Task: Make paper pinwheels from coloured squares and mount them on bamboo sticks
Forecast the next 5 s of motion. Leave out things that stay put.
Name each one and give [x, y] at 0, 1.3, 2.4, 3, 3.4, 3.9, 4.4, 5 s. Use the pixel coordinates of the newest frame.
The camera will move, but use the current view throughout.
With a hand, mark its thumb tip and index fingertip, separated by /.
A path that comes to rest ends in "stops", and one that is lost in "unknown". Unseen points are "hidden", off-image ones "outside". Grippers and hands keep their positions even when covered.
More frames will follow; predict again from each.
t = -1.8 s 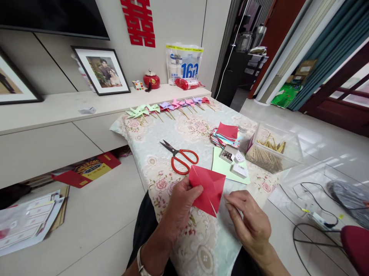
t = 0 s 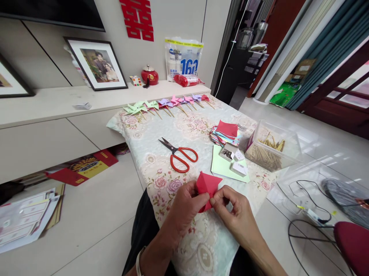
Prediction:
left hand: [211, 197]/[212, 195] [208, 202]/[210, 201] [212, 193]/[212, 188] [203, 186]/[203, 186] [202, 182]/[200, 183] [206, 185]/[205, 187] [207, 190]/[207, 191] [209, 192]/[209, 195]
right hand: [213, 197]/[217, 209] [212, 201]/[206, 167] [210, 187]/[219, 164] [218, 186]/[218, 170] [220, 199]/[211, 199] [213, 203]/[206, 204] [209, 196]/[214, 205] [210, 194]/[214, 204]

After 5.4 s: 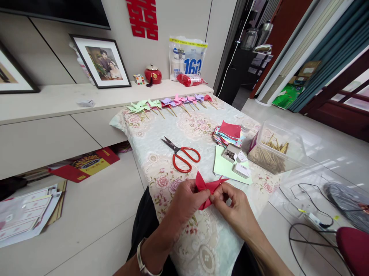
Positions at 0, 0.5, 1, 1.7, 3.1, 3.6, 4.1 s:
red paper square folded into a pinwheel: [208, 189] [208, 190] [212, 195] [210, 200] [202, 190] stops
left hand: [211, 193]/[210, 196] [208, 193]/[208, 196] [210, 199]/[208, 199] [206, 202]/[205, 200] [203, 186]/[201, 188] [205, 188]/[203, 186] [205, 189]/[203, 188]
right hand: [212, 195]/[217, 204] [213, 195]/[218, 205] [216, 199]/[210, 169] [217, 204]/[204, 171] [228, 189]/[226, 180] [219, 198]/[210, 197] [218, 202]/[208, 203]

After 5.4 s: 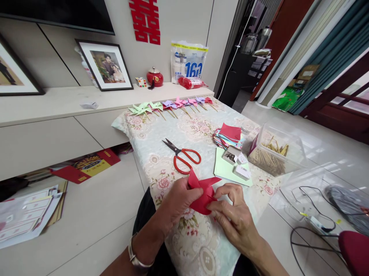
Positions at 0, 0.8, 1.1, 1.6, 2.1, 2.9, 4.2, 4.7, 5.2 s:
red paper square folded into a pinwheel: [202, 193] [203, 194] [203, 194] [203, 194] [203, 195] [206, 192] [210, 159] stops
right hand: [217, 207]/[207, 208] [209, 201]/[211, 209] [209, 199]/[211, 207] [209, 198]/[210, 207] [208, 198]/[210, 208] [210, 194]/[218, 170] [236, 155]/[233, 160] [231, 156]/[229, 160] [231, 156]/[229, 160]

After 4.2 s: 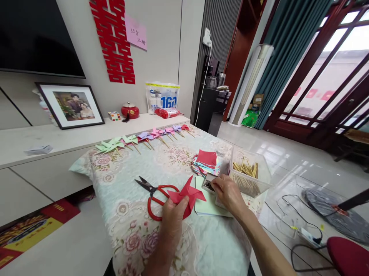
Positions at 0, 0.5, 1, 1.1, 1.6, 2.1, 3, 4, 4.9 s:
red paper square folded into a pinwheel: [188, 195] [188, 198] [189, 198] [188, 197] [189, 195] [187, 194] [190, 198] [190, 203] [190, 204]
left hand: [190, 195]/[188, 196] [190, 196]/[188, 197] [189, 196]/[187, 195] [189, 196]/[187, 195] [191, 196]/[188, 196] [188, 197]/[186, 198] [190, 200]/[191, 195] [196, 205]/[196, 205] [197, 205]/[196, 206]
right hand: [215, 184]/[213, 189] [211, 185]/[210, 191] [210, 185]/[209, 190] [211, 184]/[210, 190] [214, 183]/[213, 189] [209, 189]/[210, 194] [201, 197]/[199, 200] [198, 204]/[198, 211] [198, 203]/[200, 210]

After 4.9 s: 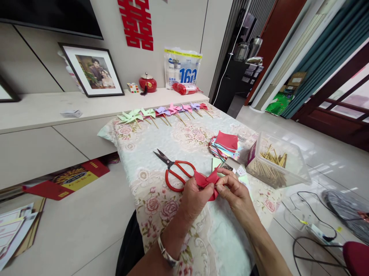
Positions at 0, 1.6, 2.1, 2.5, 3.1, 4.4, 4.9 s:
left hand: [215, 185]/[214, 186] [216, 185]/[212, 186] [214, 184]/[211, 182] [213, 184]/[212, 183] [214, 184]/[212, 183] [215, 182]/[211, 179] [215, 183]/[212, 180]
right hand: [218, 184]/[219, 191] [217, 183]/[218, 190] [215, 182]/[215, 189] [215, 183]/[214, 186] [215, 182]/[214, 185] [268, 144]/[267, 146] [278, 133]/[274, 133]

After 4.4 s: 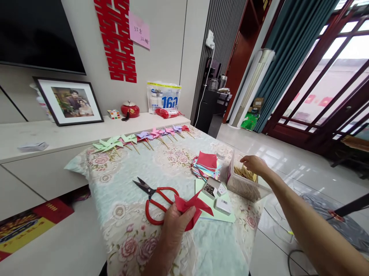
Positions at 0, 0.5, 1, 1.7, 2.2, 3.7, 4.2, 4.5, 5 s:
red paper square folded into a pinwheel: [193, 207] [195, 209] [202, 237] [204, 267] [193, 249] outside outside outside outside
bamboo stick: hidden [248, 156] [259, 176] [185, 244] [165, 236] [162, 275] [175, 245] [185, 253] outside
left hand: [197, 206]/[194, 203] [197, 207]/[194, 204] [207, 238]/[201, 241] [205, 264]/[200, 266] [194, 253]/[191, 256] [169, 234]/[172, 228] [182, 246]/[179, 245] [188, 259]/[189, 261] [192, 270]/[203, 262]
right hand: [241, 160]/[241, 162] [246, 150]/[244, 150] [240, 177]/[219, 165] [189, 228]/[180, 218] [192, 252]/[193, 254] outside outside outside outside

